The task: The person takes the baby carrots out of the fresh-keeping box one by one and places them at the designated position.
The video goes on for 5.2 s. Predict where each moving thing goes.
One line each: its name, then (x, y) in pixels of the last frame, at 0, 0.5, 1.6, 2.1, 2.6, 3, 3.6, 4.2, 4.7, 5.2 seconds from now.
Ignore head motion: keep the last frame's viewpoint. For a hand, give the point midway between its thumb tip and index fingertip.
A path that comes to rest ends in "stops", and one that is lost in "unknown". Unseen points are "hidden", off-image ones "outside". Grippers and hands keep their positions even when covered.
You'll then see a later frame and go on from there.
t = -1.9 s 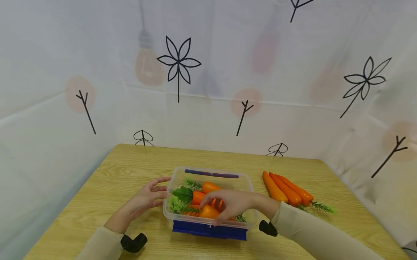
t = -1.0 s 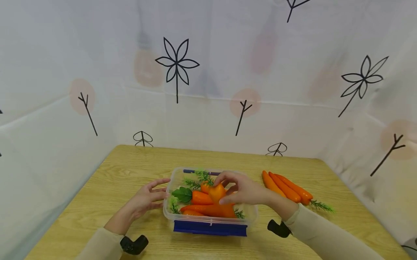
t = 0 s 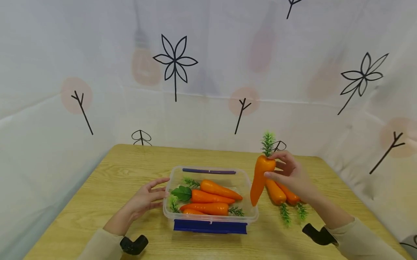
orange carrot with feathery leaves: (261, 178) (286, 175) (319, 176) (311, 184) (306, 189) stops
right hand: (273, 168) (299, 163) (318, 162) (306, 169) (306, 178) (307, 183) (303, 173) (281, 163) (259, 162) (243, 164)

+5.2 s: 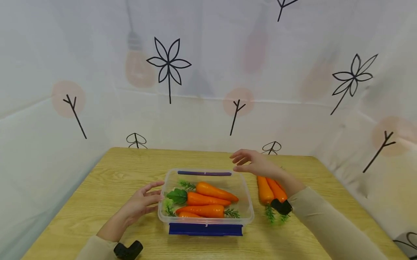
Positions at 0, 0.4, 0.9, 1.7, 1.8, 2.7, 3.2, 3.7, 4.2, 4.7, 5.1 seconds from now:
orange carrot with light green sprig: (214, 192) (214, 192) (214, 192) (214, 192) (214, 192) (210, 179) (217, 171) (232, 167) (249, 170) (266, 173) (281, 174)
right hand: (237, 165) (222, 170) (211, 183) (209, 192) (210, 192) (209, 173) (218, 163) (235, 158) (253, 160) (272, 165) (286, 168)

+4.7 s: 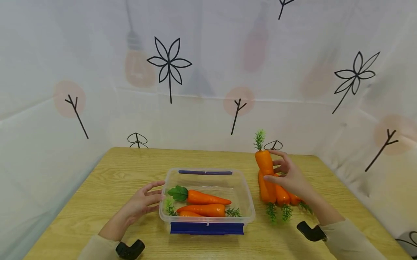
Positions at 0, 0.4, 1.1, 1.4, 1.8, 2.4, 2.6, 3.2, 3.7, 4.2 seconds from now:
orange carrot with light green sprig: (267, 173) (282, 173) (305, 179) (309, 184) (312, 189) (312, 194) stops
right hand: (273, 164) (288, 167) (310, 171) (314, 176) (316, 182) (316, 188) (317, 188) (317, 177) (304, 170) (283, 172)

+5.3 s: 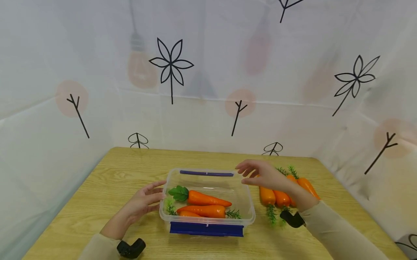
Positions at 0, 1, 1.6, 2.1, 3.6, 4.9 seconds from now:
orange carrot with broad leaf: (205, 199) (205, 199) (205, 199) (206, 201) (212, 187) (246, 181)
right hand: (244, 176) (206, 176) (201, 194) (201, 200) (207, 185) (243, 173)

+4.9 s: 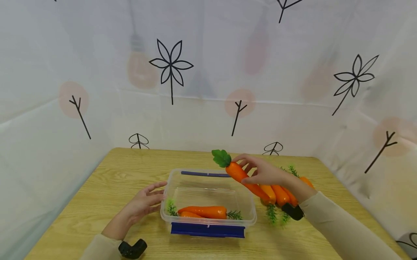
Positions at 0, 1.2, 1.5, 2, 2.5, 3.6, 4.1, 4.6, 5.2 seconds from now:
orange carrot with broad leaf: (246, 180) (279, 177) (292, 177) (309, 180) (322, 185) (318, 190) stops
right hand: (242, 172) (283, 169) (297, 170) (313, 173) (325, 179) (330, 188) (322, 176) (304, 166) (281, 164)

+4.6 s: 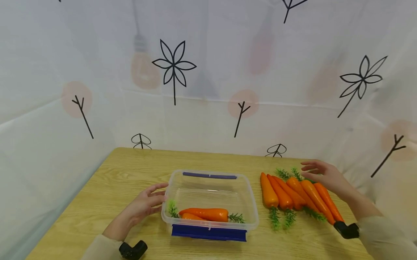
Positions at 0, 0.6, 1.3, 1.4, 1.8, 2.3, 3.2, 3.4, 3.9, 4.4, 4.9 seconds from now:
orange carrot with dark green sprig: (210, 214) (210, 214) (210, 214) (210, 214) (210, 214) (210, 214) (209, 213) (207, 202) (204, 197) (208, 179) (220, 170)
right hand: (309, 169) (285, 167) (258, 166) (253, 166) (234, 168) (214, 180) (207, 215) (208, 205) (210, 199) (213, 182) (227, 174)

